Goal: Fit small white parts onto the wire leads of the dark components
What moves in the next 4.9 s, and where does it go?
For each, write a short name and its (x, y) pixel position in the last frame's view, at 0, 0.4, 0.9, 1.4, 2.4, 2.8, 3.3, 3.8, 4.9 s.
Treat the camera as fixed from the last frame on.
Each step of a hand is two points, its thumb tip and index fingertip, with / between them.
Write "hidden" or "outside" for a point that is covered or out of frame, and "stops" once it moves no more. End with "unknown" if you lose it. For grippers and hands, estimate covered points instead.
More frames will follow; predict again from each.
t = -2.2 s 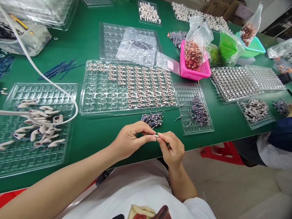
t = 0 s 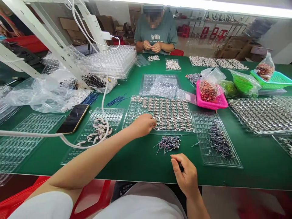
small white earbud shell: hidden (156, 125) (166, 142) (161, 141) hidden hidden hidden hidden (162, 144)
dark component with wire leads: hidden hidden hidden (172, 152) (167, 159) (169, 154) (170, 155) (171, 154) (178, 153)
left hand: (153, 126)/(155, 127) (155, 124)/(156, 126) (167, 141)/(165, 142) (161, 145)/(166, 141) (166, 158)/(165, 161) (168, 152)/(164, 156) (170, 153)/(165, 158) (170, 153)/(165, 157) (165, 148)/(170, 141)
right hand: (174, 161)/(171, 159) (175, 161)/(172, 159) (176, 154)/(171, 151) (177, 153)/(173, 152) (169, 160)/(168, 161) (171, 159)/(170, 155) (173, 160)/(171, 156) (174, 159)/(173, 157) (182, 157)/(181, 157)

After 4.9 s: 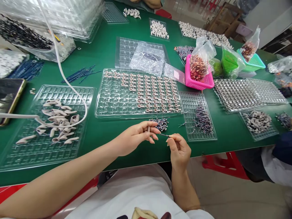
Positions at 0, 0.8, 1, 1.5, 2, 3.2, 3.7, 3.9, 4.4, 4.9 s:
small white earbud shell: (149, 130) (152, 133) (152, 133) (152, 132) (153, 134) (157, 137) (158, 138) (158, 138) (159, 137) (160, 136)
dark component with wire leads: (166, 136) (162, 136) (161, 136) stops
left hand: (152, 133)/(157, 125) (156, 137)/(160, 128) (156, 137)/(159, 126) (156, 137)/(157, 128) (155, 136)/(155, 133) (156, 137)/(157, 137) (157, 139)/(160, 139) (156, 140)/(161, 138) (158, 141)/(163, 134) (157, 139)/(159, 137)
right hand: (170, 139)/(169, 139) (167, 142)/(165, 140) (166, 141)/(165, 140) (164, 142)/(163, 140) (164, 141)/(163, 141) (160, 141)/(158, 141) (159, 142)/(157, 139) (159, 142)/(157, 139) (162, 140)/(161, 141) (164, 139)/(163, 142)

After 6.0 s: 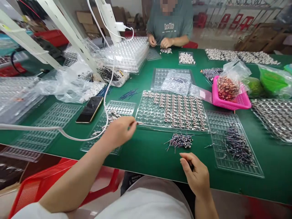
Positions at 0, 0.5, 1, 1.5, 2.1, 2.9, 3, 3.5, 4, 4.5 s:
small white earbud shell: hidden hidden (146, 94) (148, 96) (178, 139) hidden hidden hidden (172, 151) (173, 152)
dark component with wire leads: hidden hidden hidden hidden (185, 146) (182, 154) (184, 156) (182, 156) (184, 155) (185, 155)
left hand: (135, 124)/(134, 129) (142, 103)/(142, 101) (148, 96)/(143, 98) (148, 97)/(146, 100) (179, 142)/(180, 138) (178, 144)/(179, 150) (182, 150)/(179, 155) (182, 154)/(177, 159) (181, 152)/(181, 157) (180, 151)/(180, 156)
right hand: (183, 160)/(180, 157) (183, 160)/(180, 159) (182, 160)/(179, 160) (190, 158)/(185, 158) (189, 148)/(185, 147) (187, 158)/(186, 158) (187, 159)/(186, 158) (185, 160)/(185, 158) (186, 159)/(186, 160) (189, 159)/(188, 161)

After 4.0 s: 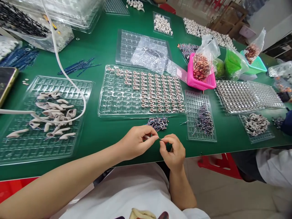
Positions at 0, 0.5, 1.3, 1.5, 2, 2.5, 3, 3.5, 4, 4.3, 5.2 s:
small white earbud shell: (147, 137) (148, 138) (152, 131) (153, 130) (154, 132) (155, 131) hidden hidden hidden hidden (157, 134)
left hand: (157, 137)/(157, 141) (156, 136)/(156, 140) (151, 128)/(157, 130) (155, 131)/(160, 129) (156, 135)/(160, 129) (156, 135)/(158, 128) (153, 132)/(160, 129) (153, 134)/(162, 133) (155, 136)/(163, 135) (155, 137)/(164, 136) (159, 136)/(162, 133)
right hand: (162, 141)/(162, 143) (165, 141)/(164, 143) (168, 141)/(168, 142) (169, 140)/(169, 142) (168, 140)/(168, 141) (166, 140)/(167, 141) (165, 141)/(165, 142) (162, 141)/(162, 144) (162, 142)/(161, 144) (162, 142)/(162, 145) (164, 139)/(164, 140)

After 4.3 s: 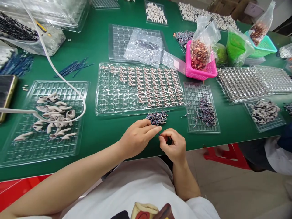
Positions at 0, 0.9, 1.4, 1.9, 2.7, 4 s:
left hand: (153, 131)/(162, 130) (157, 131)/(160, 128) (156, 131)/(159, 127) (155, 130)/(157, 125) (156, 132)/(159, 128) (153, 131)/(153, 133)
right hand: (161, 136)/(161, 139) (163, 133)/(163, 134) (164, 133)/(163, 134) (164, 133)/(163, 134) (163, 133)/(161, 132) (164, 132)/(163, 135)

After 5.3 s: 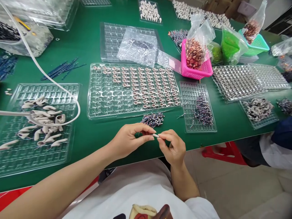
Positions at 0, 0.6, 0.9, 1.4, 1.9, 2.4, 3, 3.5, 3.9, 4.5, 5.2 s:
small white earbud shell: (156, 136) (155, 136) (155, 136) (113, 124) hidden hidden hidden hidden hidden hidden hidden
small white earbud shell: hidden hidden hidden hidden hidden (117, 81) (141, 115) (146, 121) (145, 123) (139, 127) (145, 127)
dark component with wire leads: (181, 116) (181, 116) (181, 116) (181, 116) (181, 116) (181, 116) (181, 116) (181, 116) (181, 116) (154, 131) (152, 139)
left hand: (153, 136)/(155, 134) (154, 138)/(156, 137) (153, 137)/(156, 136) (110, 125)/(114, 123) (87, 99)/(88, 92) (118, 82)/(115, 86) (141, 115)/(138, 116) (146, 122)/(148, 121) (146, 124)/(149, 120) (138, 129)/(146, 129) (148, 139)/(153, 129)
right hand: (160, 139)/(159, 137) (159, 140)/(158, 138) (159, 139)/(157, 137) (159, 139)/(158, 132) (159, 139)/(157, 135) (159, 139)/(156, 135) (169, 130)/(166, 128) (188, 117)/(184, 113) (186, 115)/(183, 117) (161, 136)/(159, 132) (156, 141)/(156, 134)

